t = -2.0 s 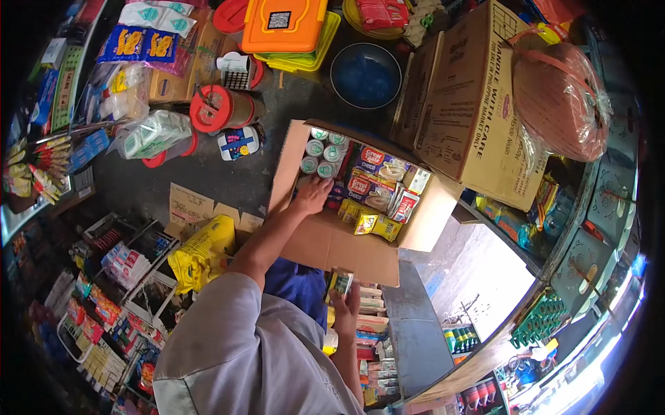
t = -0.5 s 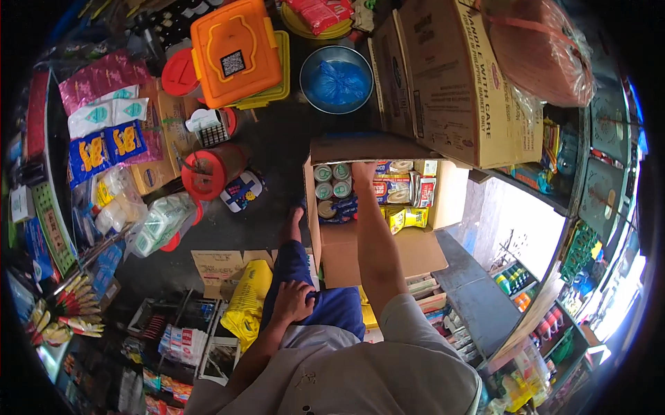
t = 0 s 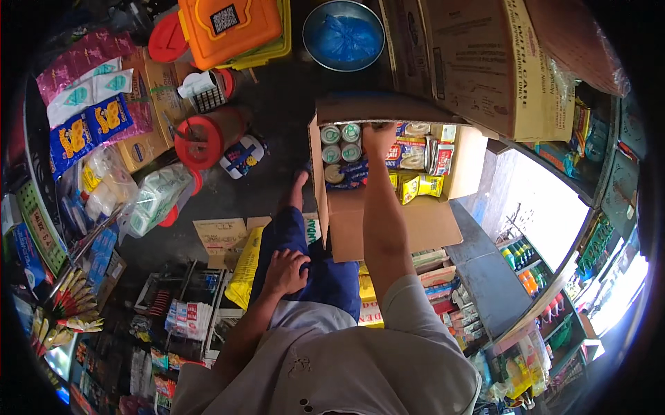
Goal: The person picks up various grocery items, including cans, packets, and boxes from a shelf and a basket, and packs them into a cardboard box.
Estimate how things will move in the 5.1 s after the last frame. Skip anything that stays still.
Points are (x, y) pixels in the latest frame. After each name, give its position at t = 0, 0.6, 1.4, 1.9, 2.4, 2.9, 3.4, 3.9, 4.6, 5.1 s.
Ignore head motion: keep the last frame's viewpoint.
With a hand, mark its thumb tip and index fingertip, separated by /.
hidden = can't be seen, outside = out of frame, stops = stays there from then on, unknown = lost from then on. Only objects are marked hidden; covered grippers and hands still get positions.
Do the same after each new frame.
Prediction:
green Young's Town sardine can: hidden hidden hidden outside (375, 401) outside outside outside outside outside
can with green and yellow label: hidden hidden hidden hidden hidden hidden hidden hidden (372, 394) outside
left hand: (306, 272)/(307, 261) (315, 278)/(313, 267) (336, 267)/(327, 253) (370, 405)/(376, 403) outside outside (366, 372)/(365, 368) (365, 368)/(368, 357) (367, 396)/(370, 389) outside
right hand: (367, 120)/(383, 112) (358, 105)/(367, 98) (406, 356)/(411, 350) outside (365, 395)/(377, 393) (353, 406)/(367, 407) outside outside outside outside

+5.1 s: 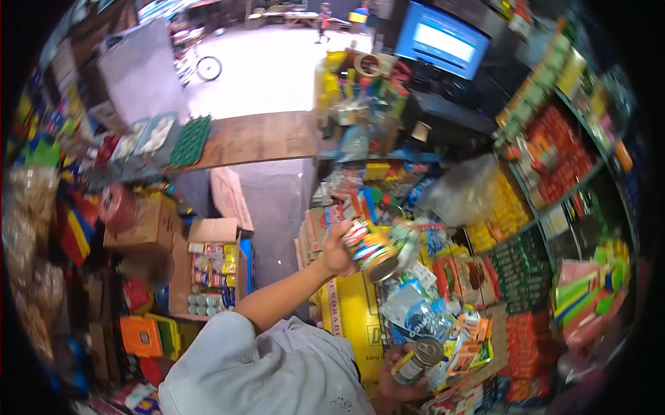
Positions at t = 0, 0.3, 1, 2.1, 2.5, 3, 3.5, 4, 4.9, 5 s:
green Young's Town sardine can: (417, 361) (313, 322) (195, 301) hidden hidden hidden hidden hidden hidden hidden
can with red, yellow and black label: (371, 250) (243, 311) (205, 359) (271, 371) (288, 371) (287, 371) (241, 344) (219, 301) (237, 304) (238, 305)
can with green and yellow label: (405, 245) (261, 300) (191, 337) (258, 350) (275, 347) (278, 343) (233, 323) (205, 293) hidden hidden
left hand: (339, 219)/(374, 229) (220, 294)/(249, 307) (194, 361)/(193, 353) (257, 383)/(268, 370) (276, 385)/(284, 369) (276, 384)/(289, 369) (231, 355)/(252, 345) (216, 305)/(223, 306) (231, 306)/(242, 302) (231, 307)/(242, 302)
right hand: (422, 379)/(425, 346) (329, 331)/(327, 299) (205, 296)/(203, 288) (216, 293)/(216, 291) (214, 297)/(214, 291) (215, 291)/(217, 287) (214, 291)/(214, 286) (214, 289)/(218, 294) stops

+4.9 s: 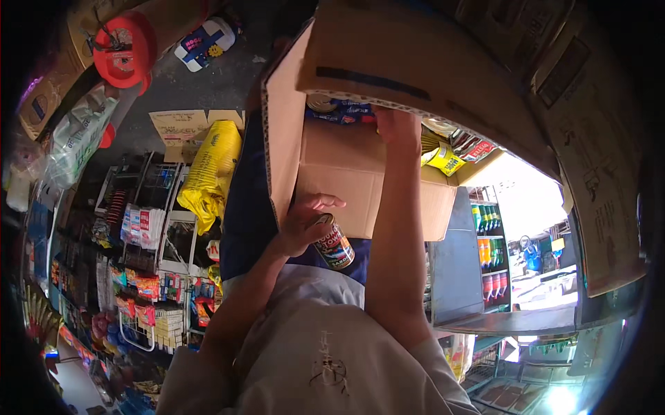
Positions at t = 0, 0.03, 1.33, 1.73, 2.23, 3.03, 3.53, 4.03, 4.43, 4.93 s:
can with red, yellow and black label: (331, 243) (331, 243) (351, 170) (322, 167) (314, 169) (312, 165) (315, 164) (449, 101) (428, 107) hidden
left hand: (331, 227)/(340, 205) (331, 227)/(339, 207) (367, 173)/(357, 158) (392, 27)/(401, 18) (379, 15)/(384, 6) (374, 50)/(382, 39) (372, 55)/(387, 44) (378, 113)/(390, 91) (320, 172)/(329, 168) (265, 185)/(268, 184)
right hand: (402, 83)/(400, 70) (402, 81)/(400, 69) (346, 207)/(358, 186) (330, 192)/(341, 176) (332, 191)/(332, 175) (329, 180)/(330, 168) (330, 180)/(329, 169) (440, 116)/(467, 118) (379, 40)/(393, 30) (388, 28)/(408, 12)

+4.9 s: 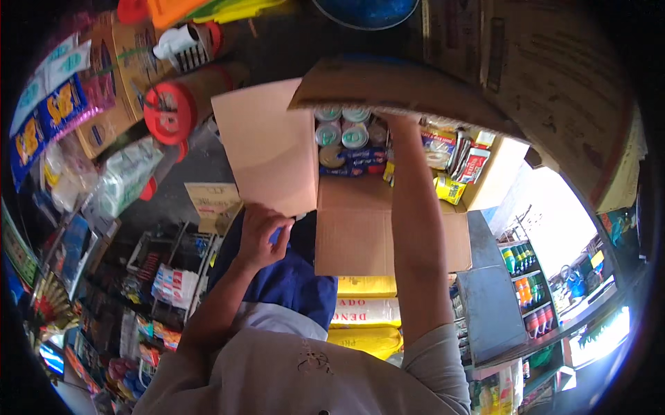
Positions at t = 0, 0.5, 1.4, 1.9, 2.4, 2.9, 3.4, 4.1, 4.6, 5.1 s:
can with red, yellow and black label: hidden hidden hidden hidden hidden hidden hidden hidden (393, 148) (377, 143)
left hand: (283, 231)/(284, 228) (286, 232)/(286, 230) (294, 226)/(292, 221) (299, 226)/(295, 219) (304, 223)/(299, 217) (306, 221)/(300, 216) (302, 222)/(298, 216) (299, 222)/(296, 216) (358, 191)/(364, 174) (348, 165)/(354, 148)
right hand: (354, 84)/(364, 65) (359, 83)/(379, 68) (352, 85)/(369, 68) (365, 108)/(373, 96) (355, 116)/(375, 106) (356, 106)/(366, 95) (361, 137)/(367, 119) (359, 122)/(379, 119) (387, 147)/(403, 132) (377, 142)/(393, 134)

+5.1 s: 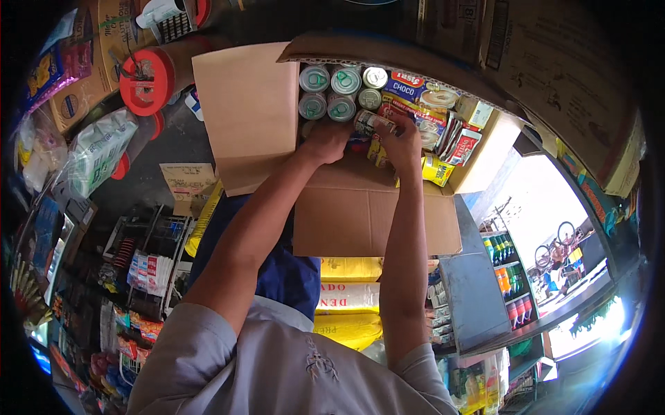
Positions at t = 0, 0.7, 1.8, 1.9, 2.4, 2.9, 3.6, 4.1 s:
can with red, yellow and black label: (374, 124) (375, 125) (385, 129) (383, 128) (412, 205) (407, 229) (396, 241) (399, 248)
left hand: (341, 144)/(349, 126) (344, 141)/(360, 121) (350, 144)/(358, 108) (351, 144)/(358, 104) (405, 139)/(419, 116) (420, 104)/(436, 84) (442, 143)/(427, 114) (448, 147)/(436, 114)
right hand: (376, 123)/(393, 117) (381, 124)/(399, 128) (380, 122)/(400, 129) (381, 125)/(402, 132) (407, 214)/(426, 217) (393, 236)/(415, 238) (384, 245)/(404, 246) (387, 252)/(409, 252)

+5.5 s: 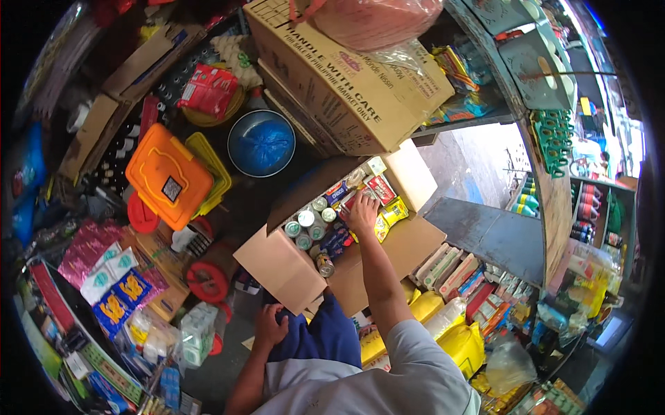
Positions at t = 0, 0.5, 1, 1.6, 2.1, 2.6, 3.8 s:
left hand: (286, 318)/(281, 308) (277, 317)/(273, 307) (269, 299)/(261, 292) (399, 374)/(395, 362) outside (469, 396)/(466, 394) (468, 406)/(467, 405)
right hand: (343, 211)/(360, 193) (341, 177)/(359, 181) (325, 294)/(330, 289) outside outside (456, 414)/(460, 410) outside

